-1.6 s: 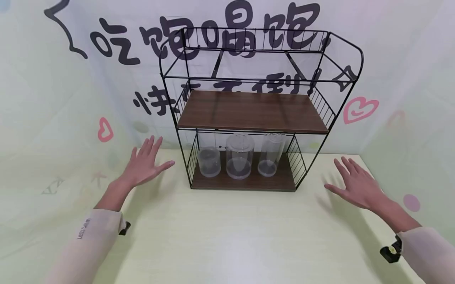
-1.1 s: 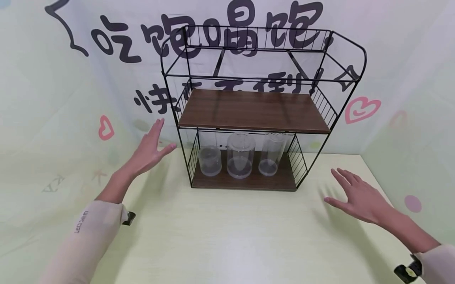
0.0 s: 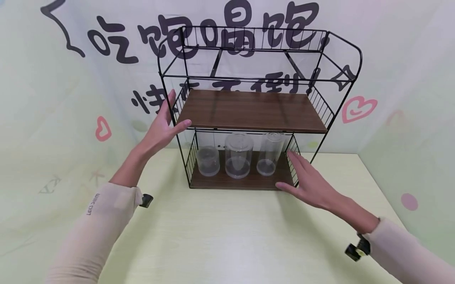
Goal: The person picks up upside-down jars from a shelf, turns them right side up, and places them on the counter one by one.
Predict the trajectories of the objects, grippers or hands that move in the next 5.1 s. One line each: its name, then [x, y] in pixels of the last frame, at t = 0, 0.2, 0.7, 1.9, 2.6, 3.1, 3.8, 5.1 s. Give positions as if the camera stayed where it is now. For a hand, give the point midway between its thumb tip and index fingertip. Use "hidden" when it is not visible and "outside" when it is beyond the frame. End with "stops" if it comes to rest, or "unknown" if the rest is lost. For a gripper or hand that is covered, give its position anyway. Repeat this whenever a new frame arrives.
tall narrow clear plastic jar: [269, 155] [269, 155] [269, 155] [272, 159] [271, 172] [263, 178] [253, 171] [225, 172]
left hand: [176, 104] [178, 104] [182, 103] [182, 107] [163, 113] [182, 155] [221, 179] [196, 171]
right hand: [276, 167] [271, 152] [270, 137] [266, 145] [267, 158] [268, 163] [274, 160] [288, 166]

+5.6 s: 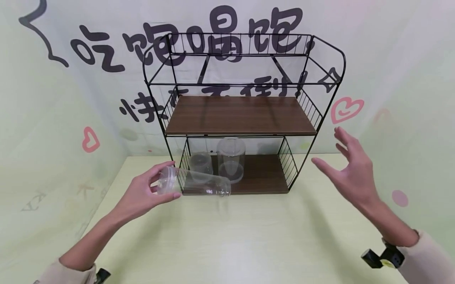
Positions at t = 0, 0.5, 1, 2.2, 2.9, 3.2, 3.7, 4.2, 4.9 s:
tall narrow clear plastic jar: [196, 183] [174, 198] [163, 201] [164, 197] [159, 195] stops
left hand: [172, 178] [162, 185] [154, 188] [159, 182] [190, 176] [205, 170] [220, 154] [227, 146] [227, 146]
right hand: [318, 145] [311, 124] [301, 117] stops

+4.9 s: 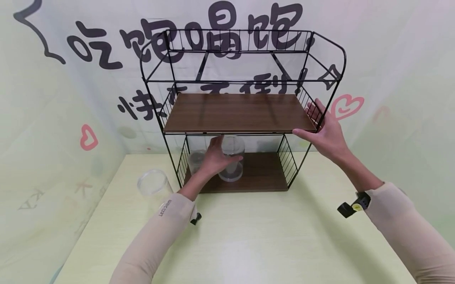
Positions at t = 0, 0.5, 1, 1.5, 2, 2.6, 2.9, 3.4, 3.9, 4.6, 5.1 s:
large wide clear plastic jar: [232, 159] [233, 161] [236, 169] [240, 173] [250, 174] [254, 175] [256, 175] [263, 175] [279, 182] [296, 200] [307, 199]
left hand: [226, 144] [226, 147] [227, 155] [224, 160] [217, 160] [220, 166] [223, 170] [200, 162] [154, 132] [157, 114] [166, 110]
right hand: [298, 115] [300, 118] [308, 138] [293, 175] [274, 181] [269, 178] [274, 175] [282, 173] [285, 177] [294, 187] [304, 188]

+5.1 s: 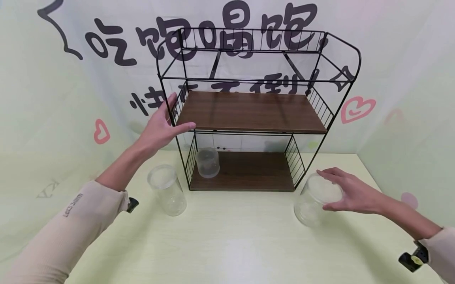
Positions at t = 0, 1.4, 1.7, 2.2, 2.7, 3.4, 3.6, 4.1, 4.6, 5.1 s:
short frosted plastic jar: [208, 163] [208, 163] [208, 163] [208, 163] [208, 163] [207, 163] [207, 163] [211, 166] [213, 172] [218, 179]
right hand: [312, 189] [280, 177] [256, 173] [229, 166] [213, 158] [200, 155] [198, 157] [201, 159] [204, 164] [213, 173]

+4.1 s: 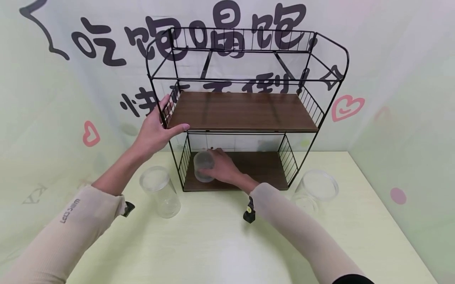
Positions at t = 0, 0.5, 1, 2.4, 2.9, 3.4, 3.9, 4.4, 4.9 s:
short frosted plastic jar: [204, 166] [206, 172] [211, 180] [237, 178] [231, 181] [226, 187] [223, 201] [222, 209] [223, 211]
left hand: [172, 109] [170, 110] [163, 114] [221, 180] [218, 180] [216, 185] [216, 194] [216, 203] [217, 205]
right hand: [194, 160] [198, 164] [206, 174] [239, 176] [242, 183] [273, 173] [312, 150] [312, 128] [307, 120]

